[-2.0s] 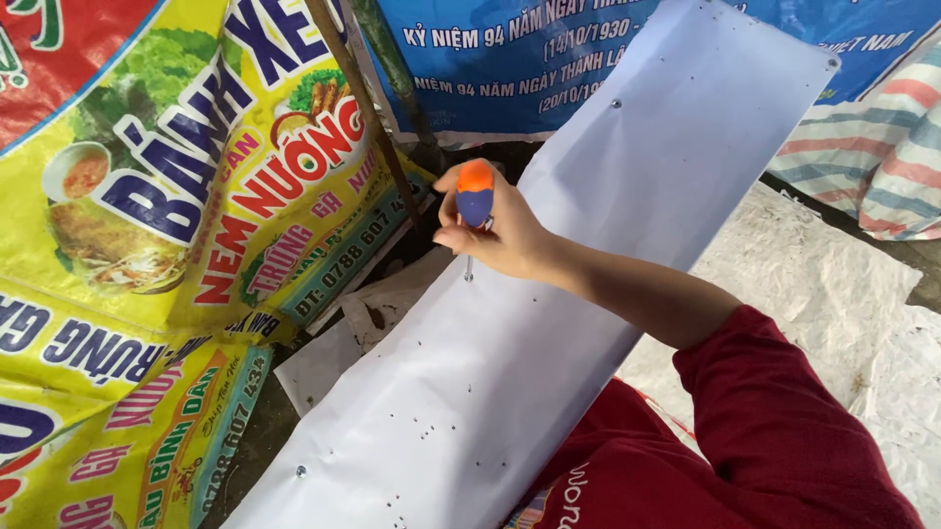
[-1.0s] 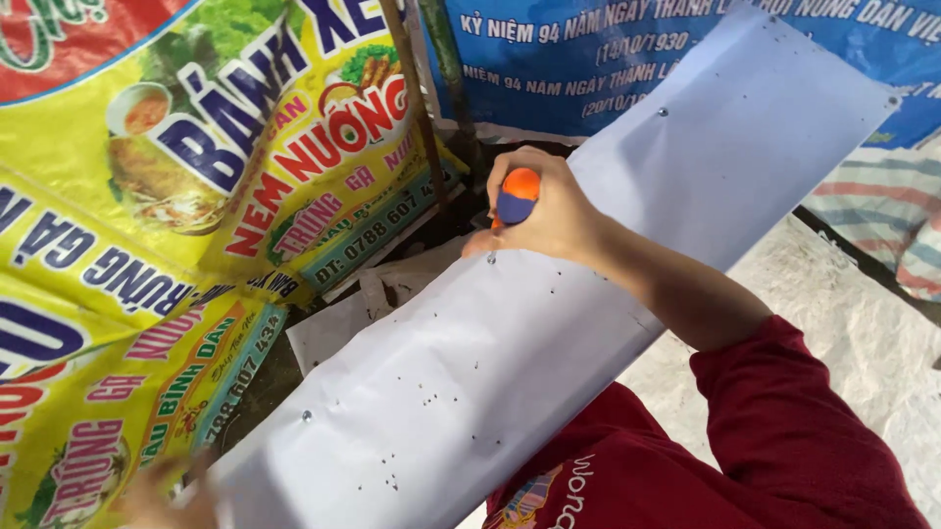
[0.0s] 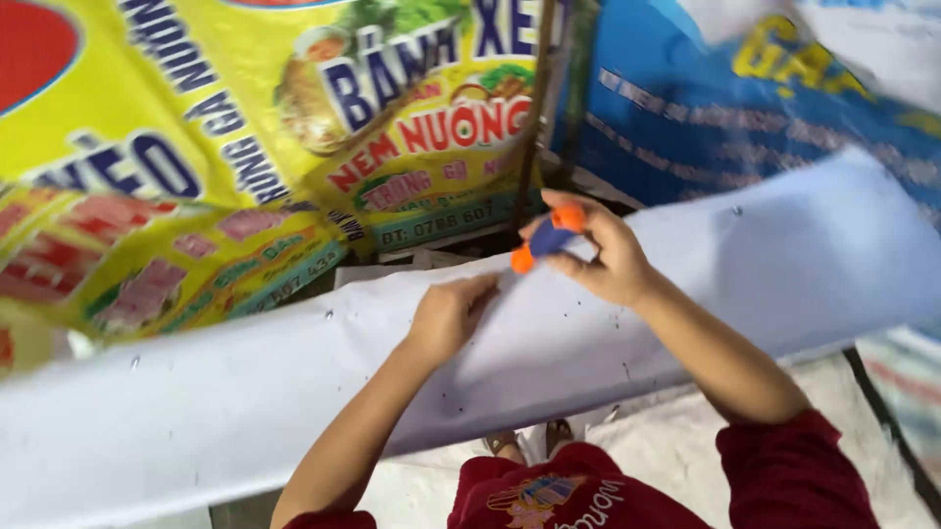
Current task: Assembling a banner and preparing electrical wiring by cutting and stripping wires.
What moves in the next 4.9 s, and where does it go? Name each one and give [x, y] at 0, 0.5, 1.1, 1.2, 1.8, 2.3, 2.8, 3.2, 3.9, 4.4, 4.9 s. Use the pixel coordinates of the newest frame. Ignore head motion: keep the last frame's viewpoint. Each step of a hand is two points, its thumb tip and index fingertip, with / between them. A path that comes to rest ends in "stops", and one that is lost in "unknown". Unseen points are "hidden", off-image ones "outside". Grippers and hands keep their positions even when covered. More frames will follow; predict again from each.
orange and blue screwdriver: [543, 244] [497, 257] [311, 292] [321, 295] [413, 319] [413, 302] [398, 309] [390, 299] [369, 300] [335, 296] [355, 281]
left hand: [491, 293]/[501, 277] [453, 359]/[458, 350] [345, 428]/[340, 427] [328, 435]/[320, 432] [401, 347]/[405, 306] [413, 335]/[419, 307] [415, 339]/[417, 314] [411, 340]/[416, 317] [416, 340]/[414, 328] [423, 329]/[410, 296] [411, 311]/[409, 303]
right hand: [529, 265]/[541, 216] [509, 264]/[483, 216] [327, 300]/[305, 250] [325, 299]/[309, 250] [382, 308]/[395, 309] [383, 298]/[398, 304] [364, 313]/[379, 313] [357, 300]/[376, 307] [328, 301]/[352, 298] [342, 295]/[321, 253] [334, 292]/[355, 246]

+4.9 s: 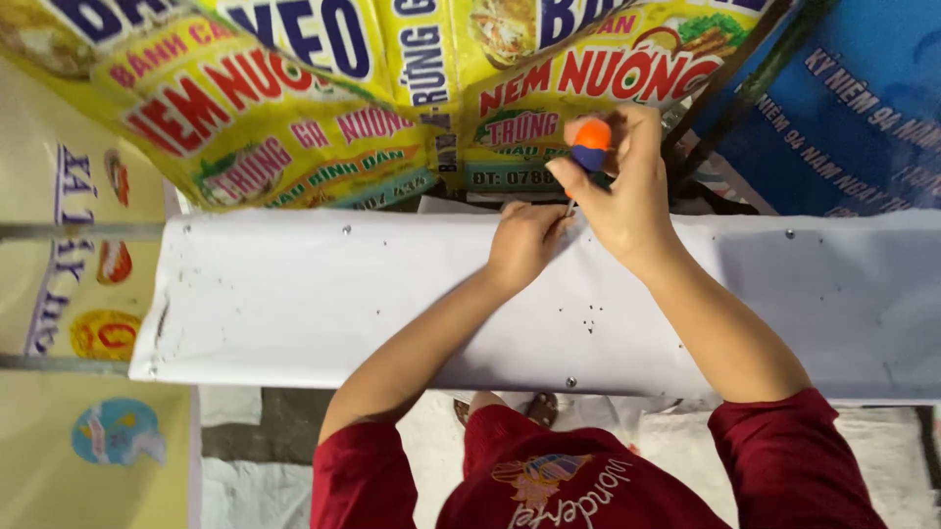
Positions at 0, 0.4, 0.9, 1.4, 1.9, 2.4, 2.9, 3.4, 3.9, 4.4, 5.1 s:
orange and blue screwdriver: [587, 159] [612, 178] [582, 154] [599, 167] [580, 171] [592, 168] [583, 167] [578, 174] [581, 149] [529, 167] [555, 177]
left hand: [571, 225]/[568, 216] [576, 232]/[581, 219] [584, 201]/[574, 195] [597, 210]/[560, 171] [550, 180]/[578, 176] [582, 210]/[577, 180] [590, 228]/[571, 187] [575, 207]/[566, 199] [566, 227]/[553, 221] [550, 235]/[548, 234] [555, 239]/[554, 230]
right hand: [556, 167]/[605, 115] [595, 178]/[608, 104] [550, 180]/[579, 108] [548, 162]/[593, 143] [546, 191]/[560, 111] [580, 204]/[561, 98] [546, 191]/[572, 127] [571, 199]/[548, 141] [532, 167]/[578, 136] [527, 197]/[535, 139] [538, 204]/[540, 144]

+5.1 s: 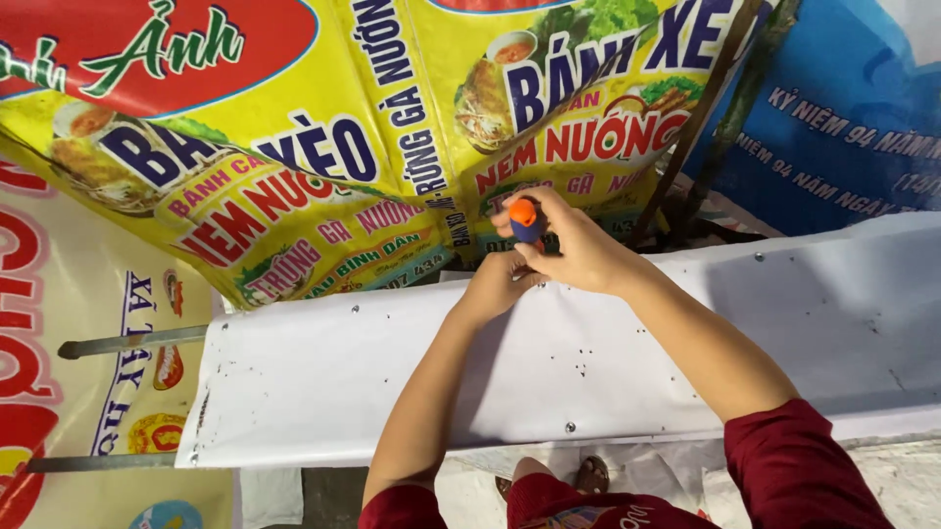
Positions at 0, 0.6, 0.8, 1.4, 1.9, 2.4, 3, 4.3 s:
orange and blue screwdriver: [526, 228] [545, 224] [556, 221] [576, 219] [499, 201] [399, 232] [400, 238] [411, 236]
left hand: [543, 282]/[542, 273] [547, 289]/[535, 277] [549, 287]/[540, 278] [578, 289]/[572, 289] [470, 291]/[480, 279] [422, 309]/[427, 303] stops
right hand: [514, 252]/[509, 201] [511, 248]/[542, 211] [520, 242]/[555, 208] [567, 254]/[561, 216] [484, 224]/[486, 186] [389, 251]/[384, 238] [391, 253]/[384, 241] [401, 255]/[395, 238]

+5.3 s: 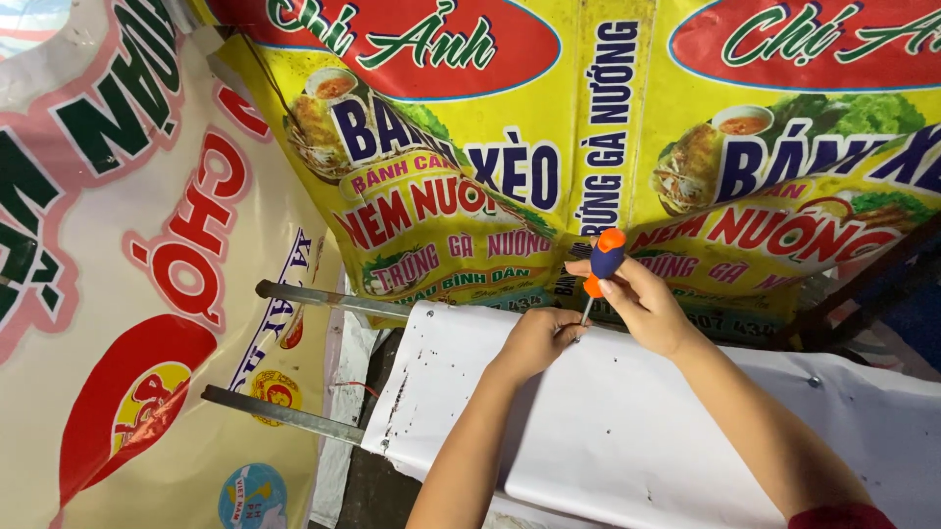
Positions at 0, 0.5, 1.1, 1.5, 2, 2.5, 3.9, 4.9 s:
orange and blue screwdriver: [603, 264] [598, 279] [590, 273] [609, 269] [624, 270] [592, 294] [629, 235] [462, 229]
left hand: [583, 334]/[588, 330] [588, 341]/[578, 331] [583, 338]/[582, 333] [590, 340]/[583, 327] [589, 339]/[592, 331] [591, 341]/[583, 321] [584, 324]/[579, 303] [431, 296]/[452, 289]
right hand: [600, 283]/[584, 259] [577, 310]/[591, 284] [589, 297]/[572, 273] [587, 309]/[596, 281] [605, 291]/[599, 247] [584, 324]/[592, 285] [597, 244]/[600, 228] [442, 239]/[439, 236]

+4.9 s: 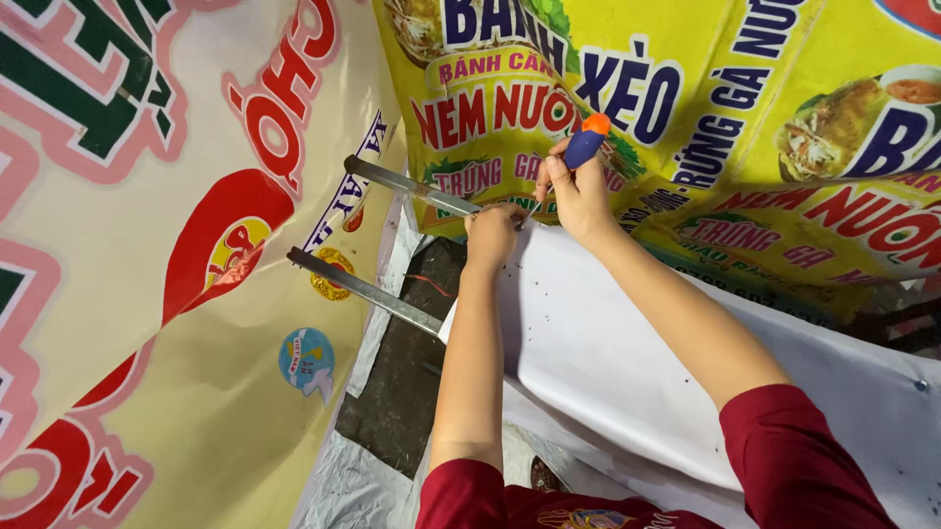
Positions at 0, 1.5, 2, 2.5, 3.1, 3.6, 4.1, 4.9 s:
orange and blue screwdriver: [578, 151] [529, 139] [539, 125] [560, 161] [545, 149] [551, 149] [535, 155] [534, 146]
left hand: [504, 221]/[527, 219] [540, 203]/[523, 200] [535, 200]/[533, 200] [552, 217]/[532, 210] [537, 215]/[532, 206] [539, 215]/[526, 206] [539, 218]/[525, 205] [540, 213]/[515, 190]
right hand: [553, 157]/[550, 153] [517, 163]/[537, 141] [541, 151]/[548, 117] [526, 186]/[553, 169] [546, 176]/[535, 139] [512, 185]/[527, 154] [509, 194]/[517, 171] [527, 169]/[528, 156]

